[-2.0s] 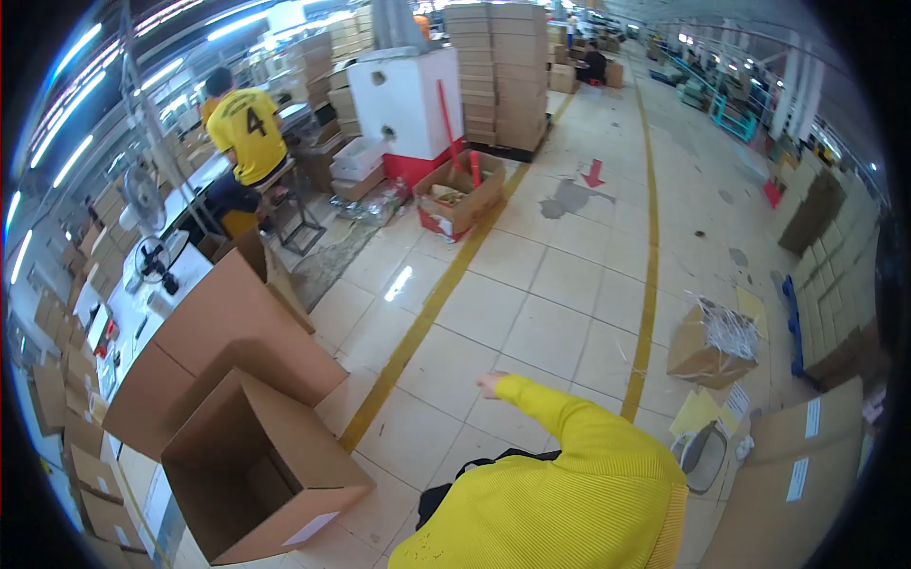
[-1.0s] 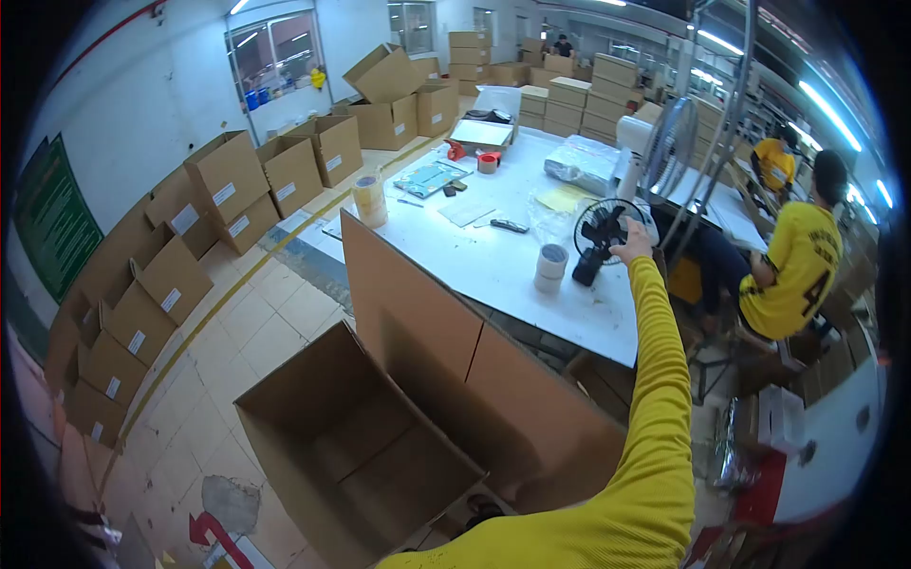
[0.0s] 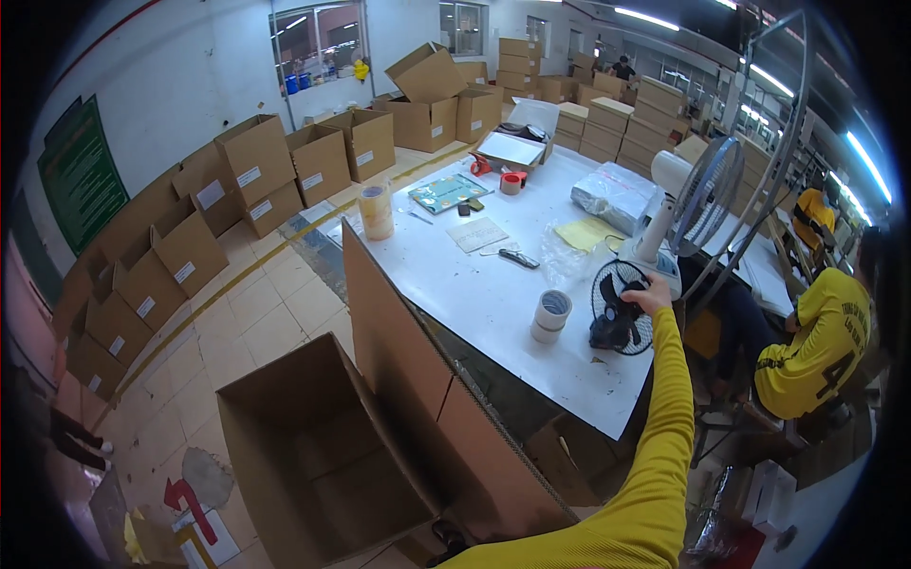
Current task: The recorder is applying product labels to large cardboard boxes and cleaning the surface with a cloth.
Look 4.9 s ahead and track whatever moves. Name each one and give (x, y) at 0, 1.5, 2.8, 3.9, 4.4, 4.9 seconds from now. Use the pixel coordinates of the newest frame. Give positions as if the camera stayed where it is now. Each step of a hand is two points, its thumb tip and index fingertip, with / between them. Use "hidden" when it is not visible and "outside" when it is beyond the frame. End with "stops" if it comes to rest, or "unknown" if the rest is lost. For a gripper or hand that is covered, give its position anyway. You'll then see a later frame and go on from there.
small black fan: (621, 309) outside hidden hidden hidden hidden
left hand: (307, 561)/(298, 550) outside unknown

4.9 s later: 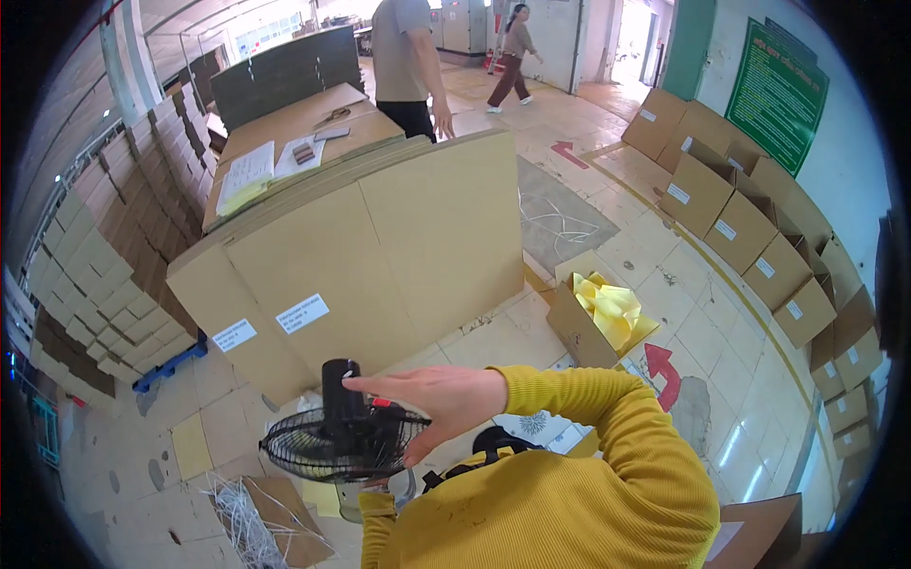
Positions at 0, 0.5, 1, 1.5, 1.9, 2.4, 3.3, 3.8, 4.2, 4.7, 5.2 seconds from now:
small black fan: (343, 435) (374, 396) (331, 288) (274, 293) (234, 337) (234, 364) (255, 406) (234, 419) (236, 434) stops
yellow label backing sheet: (288, 442) (288, 442) (288, 442) (288, 442) (288, 442) (288, 442) (288, 442) (288, 442) (293, 443) (290, 441) (306, 413)
left hand: (330, 442)/(344, 410) (361, 417)/(370, 403) (385, 383)/(386, 379) (341, 399)/(349, 404) (285, 407)/(290, 409) (286, 476)/(285, 477) (381, 473)/(384, 470) (298, 457)/(291, 469) (307, 456)/(300, 468) (303, 454)/(300, 454) (291, 439)/(282, 437)
right hand: (409, 454)/(351, 372) (379, 407)/(332, 340) (332, 276)/(311, 241) (286, 286)/(263, 269) (237, 335)/(225, 318) (233, 357)/(220, 348) (254, 400)/(240, 397) (235, 414)/(220, 417) (235, 426)/(222, 433) (234, 414)/(220, 408) (290, 404)/(287, 403)

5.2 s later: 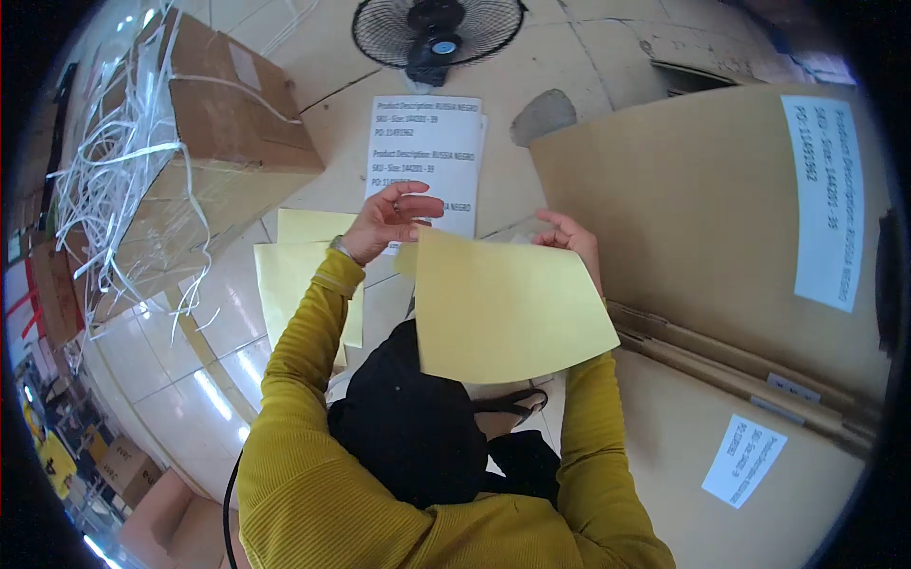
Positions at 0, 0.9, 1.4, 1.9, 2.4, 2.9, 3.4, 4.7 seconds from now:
yellow label backing sheet: (505, 306) (635, 334) outside outside outside outside outside (427, 227)
white product label: (476, 213) (605, 302) (580, 517) outside (506, 544) (509, 511) (521, 480) (656, 495)
white product label: (480, 138) (696, 261) outside outside outside outside (557, 563) (441, 178)
left hand: (420, 237)/(430, 195) (548, 226)/(555, 195) (595, 491)/(655, 420) outside/(414, 530) (406, 467)/(442, 411) (444, 444)/(472, 377) (479, 423)/(505, 345) (401, 154)/(410, 139)
right hand: (540, 244)/(542, 216) (638, 354)/(649, 321) (647, 563)/(715, 548) (594, 557)/(632, 554) (603, 514)/(629, 512) (615, 520)/(632, 531) (615, 538)/(624, 553) (721, 507)/(734, 502)

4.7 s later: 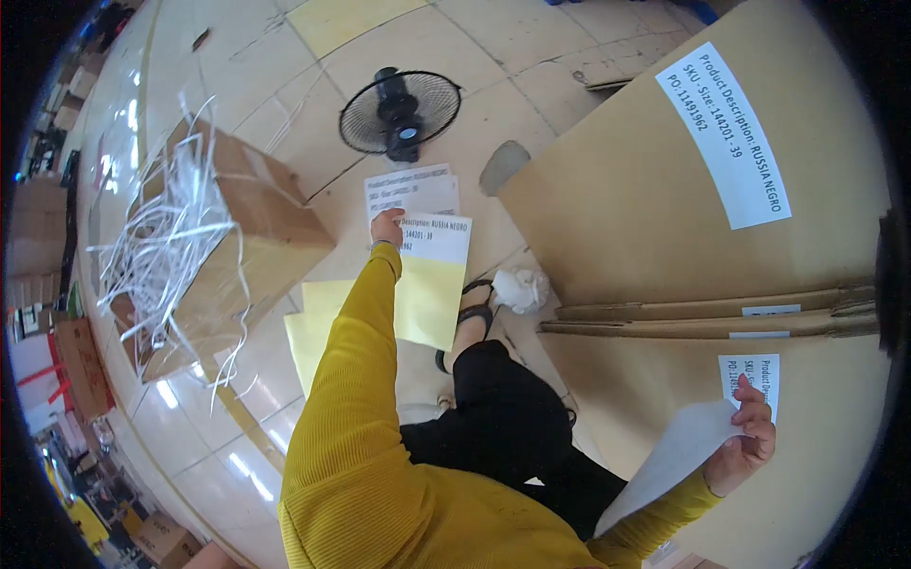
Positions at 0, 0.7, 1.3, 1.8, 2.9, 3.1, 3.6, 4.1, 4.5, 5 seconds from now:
yellow label backing sheet: (427, 279) (458, 249) stops
white product label: (673, 458) (675, 431) (630, 313) (704, 212) (741, 140) (743, 139) (746, 148) stops
white product label: (431, 238) (467, 227) stops
crumpled white cloth: (521, 287) (521, 287) (521, 287) (521, 287) (521, 287) (521, 287) (526, 289) (591, 243) (712, 124) (786, 194)
large flattened cardboard box: (697, 185) (760, 203) (798, 285) (819, 274) stops
left hand: (396, 224)/(401, 210) (591, 196)/(572, 146) (630, 293)/(632, 276) (614, 180)/(624, 170) (694, 70)/(680, 27) (697, 72)/(672, 18) (507, 231)/(510, 216) (583, 247)/(560, 205) (730, 162)/(696, 98) (773, 202)/(785, 153)
right hand: (726, 437)/(741, 431) (695, 443)/(724, 426) (690, 270)/(711, 261) (772, 215)/(778, 213) (779, 203)/(818, 237) (776, 199)/(818, 231) (527, 316)/(545, 270) (570, 262)/(604, 251) (780, 399)/(812, 431) (779, 409)/(804, 420)

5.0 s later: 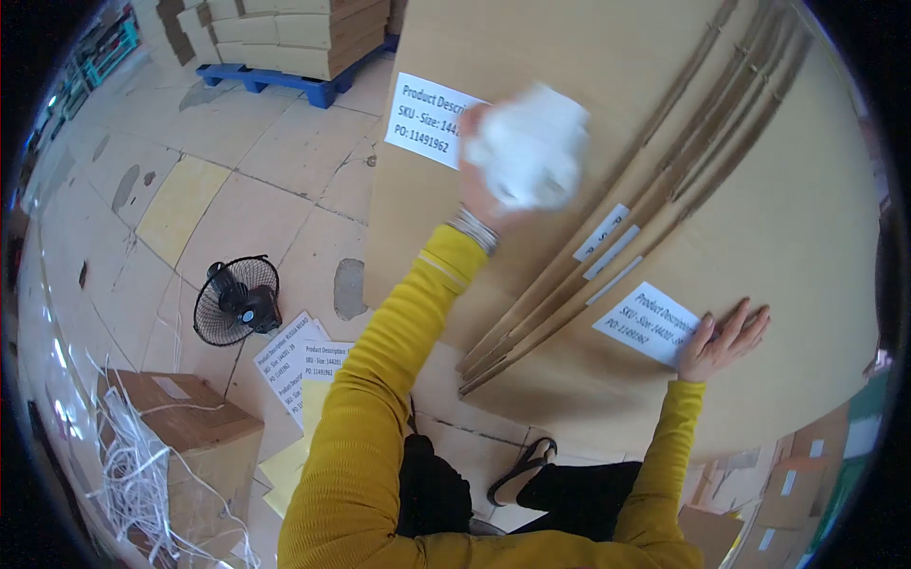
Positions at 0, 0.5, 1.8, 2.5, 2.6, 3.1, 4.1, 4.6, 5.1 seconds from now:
small black fan: (238, 300) (238, 300) (238, 300) (238, 300) (238, 300) (238, 300) (256, 491) outside outside
crumpled white cloth: (530, 148) (423, 191) (337, 202) (436, 388) (443, 388) (416, 416) stops
left hand: (543, 158)/(515, 105) (450, 184)/(426, 166) (329, 191)/(320, 187) (432, 394)/(427, 373) (431, 396)/(431, 376) (263, 326)/(225, 311) (254, 504)/(220, 476) outside outside
right hand: (711, 315)/(749, 298) (707, 310)/(744, 295) (685, 310)/(725, 295) (690, 314)/(726, 297) (700, 320)/(732, 302) (719, 304)/(751, 291) (703, 294)/(740, 273) (700, 282)/(736, 268) (706, 270)/(735, 261)

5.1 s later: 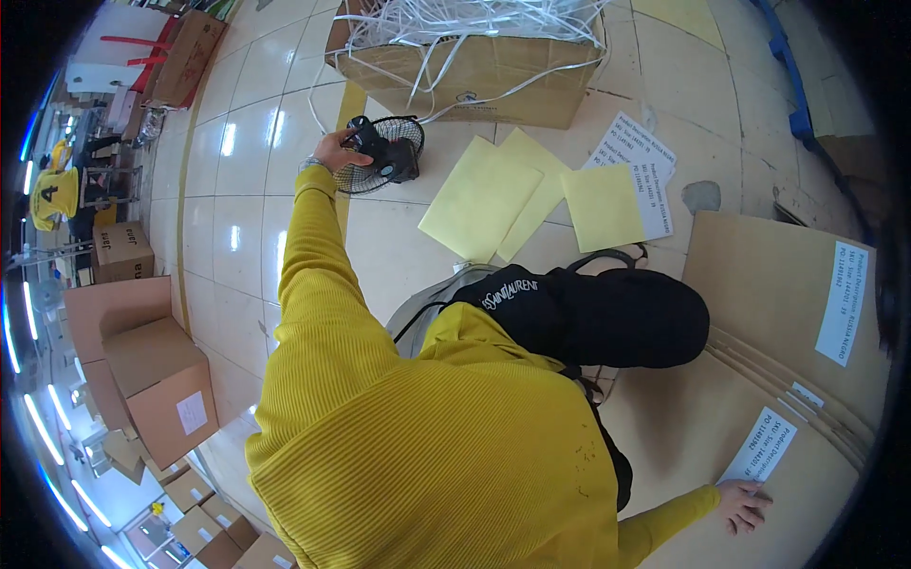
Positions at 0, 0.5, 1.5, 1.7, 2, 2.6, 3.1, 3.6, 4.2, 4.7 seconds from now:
small black fan: (379, 154) (380, 154) (423, 135) stops
yellow label backing sheet: (615, 206) (615, 206) (615, 206) (615, 206) (615, 210) (650, 237) (678, 257) (544, 185) hidden hidden
white product label: (843, 303) (843, 303) (843, 303) (843, 303) (843, 303) (843, 303) (843, 303) (843, 303) (846, 299) (816, 381)
white product label: (651, 199) (651, 199) (651, 199) (651, 199) (649, 202) (706, 215) (719, 261) (739, 270) (736, 377) (772, 395)
large flattened cardboard box: (783, 299) (783, 299) (783, 299) (783, 299) (783, 299) (783, 299) (783, 299) (783, 299) (840, 345) (824, 393)
left hand: (366, 163)/(357, 133) (376, 156)/(367, 122) (526, 138)/(522, 121) (581, 182)/(582, 164) (613, 189)/(608, 163) (670, 234)/(683, 216) (678, 256)/(700, 241) (509, 177)/(515, 163) (809, 251)/(819, 219) (785, 351)/(788, 336)
right hand: (759, 486)/(765, 505) (757, 489)/(761, 510) (745, 470)/(755, 493) (720, 455)/(733, 477) (681, 423)/(701, 430) (696, 240)/(712, 238) (725, 260)/(720, 259) (772, 307)/(763, 298) (747, 412)/(732, 414) (778, 428)/(763, 427)

